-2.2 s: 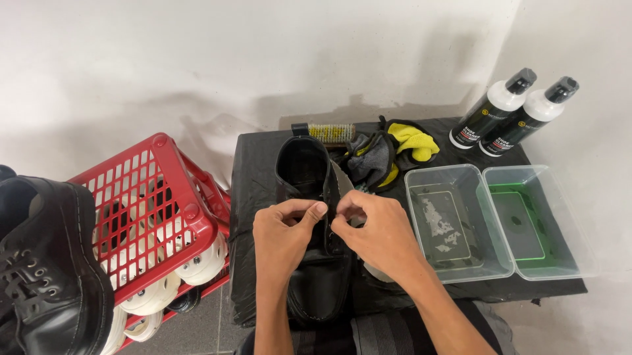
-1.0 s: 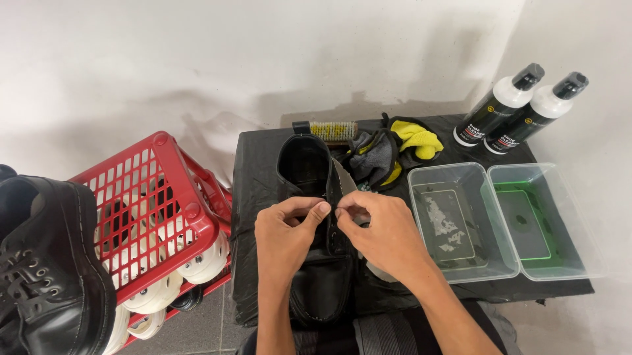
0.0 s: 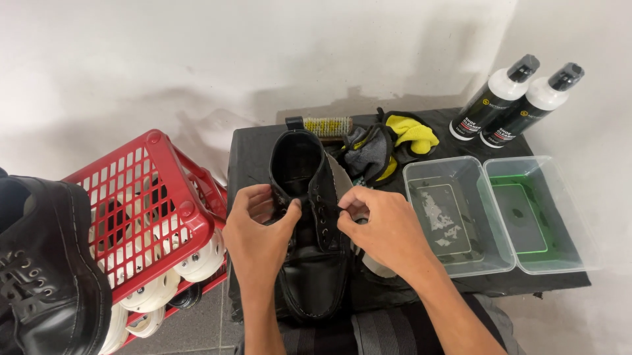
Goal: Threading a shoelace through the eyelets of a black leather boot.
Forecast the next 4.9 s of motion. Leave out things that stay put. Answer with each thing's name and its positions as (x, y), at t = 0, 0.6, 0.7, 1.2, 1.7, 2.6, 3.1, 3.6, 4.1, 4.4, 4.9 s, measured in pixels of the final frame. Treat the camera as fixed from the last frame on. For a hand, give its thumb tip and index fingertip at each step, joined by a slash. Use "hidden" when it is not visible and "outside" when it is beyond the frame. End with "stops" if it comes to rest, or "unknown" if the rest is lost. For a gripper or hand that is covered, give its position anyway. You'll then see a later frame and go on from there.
black shoelace: (334, 206) (331, 199) (274, 222) (222, 229) (241, 210) (252, 213) (260, 205) (284, 199) (273, 195) (300, 202) (297, 203)
left hand: (298, 205)/(269, 188) (296, 228)/(276, 204) (283, 228)/(272, 229) (155, 234)/(150, 234) (238, 232)/(230, 195) (233, 200)/(233, 189) (246, 199)/(241, 205) (260, 200)/(257, 241) (295, 204)/(232, 159) (301, 208)/(303, 201) (290, 206)/(294, 197)
right hand: (341, 213)/(337, 214) (345, 206)/(339, 204) (346, 206)/(338, 202) (330, 203)/(331, 183) (322, 223)/(319, 194) (311, 234)/(339, 225) (322, 239)/(337, 250) (312, 233)/(330, 202) (305, 221)/(326, 199) (314, 221)/(322, 191) (316, 223)/(316, 198)

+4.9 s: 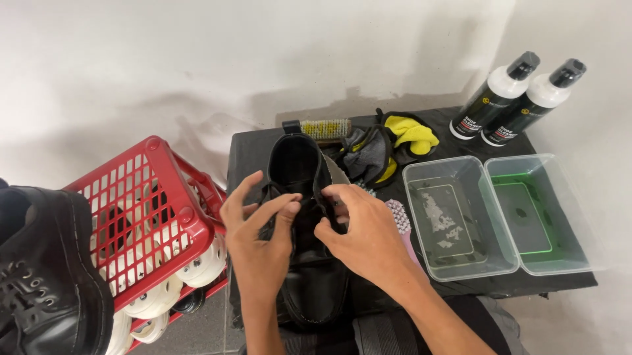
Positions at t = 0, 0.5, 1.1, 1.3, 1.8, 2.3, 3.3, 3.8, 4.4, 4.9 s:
black shoelace: (301, 201) (298, 204) (317, 198) (318, 198) (318, 200) (317, 199) (320, 191) (330, 190) (360, 170) (325, 191)
left hand: (294, 204)/(299, 195) (276, 205)/(288, 205) (308, 202)/(312, 194) (309, 204)/(315, 199) (308, 206)/(314, 206) (309, 204)/(315, 204) (311, 199)/(318, 190) (291, 197)/(294, 179) (257, 199)/(262, 206) (264, 195)/(273, 203)
right hand: (321, 222)/(321, 196) (327, 221)/(323, 198) (329, 221)/(326, 194) (328, 220)/(325, 194) (330, 221)/(325, 194) (328, 220)/(325, 194) (340, 195)/(324, 189) (338, 194)/(330, 196) (409, 152)/(403, 152) (326, 200)/(318, 188)

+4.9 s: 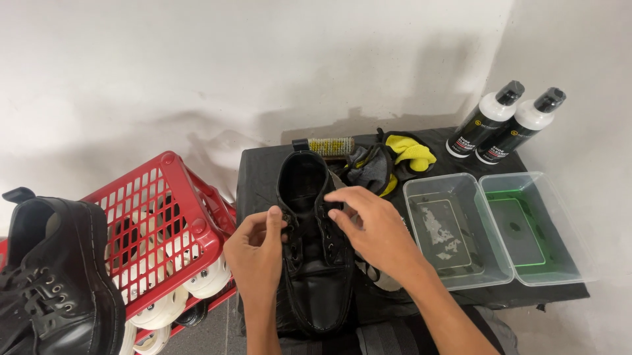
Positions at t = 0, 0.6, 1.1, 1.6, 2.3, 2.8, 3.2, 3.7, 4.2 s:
black shoelace: (331, 205) (350, 192) (346, 193) (340, 211) (351, 205) (387, 202) (397, 199) (364, 217) (351, 202)
left hand: (276, 208)/(283, 215) (290, 208)/(285, 216) (282, 211)/(283, 211) (282, 213)/(285, 211) (279, 211)/(280, 209) (277, 211)/(280, 211) (275, 211)/(276, 209) (276, 210)/(277, 208) (325, 216)/(318, 207)
right hand: (332, 213)/(324, 202) (379, 185)/(374, 191) (366, 191)/(362, 183) (349, 247)/(353, 230) (375, 204)/(367, 208) (445, 169)/(455, 161) (477, 161)/(480, 148) (414, 163)/(395, 166) (362, 192)/(361, 163)

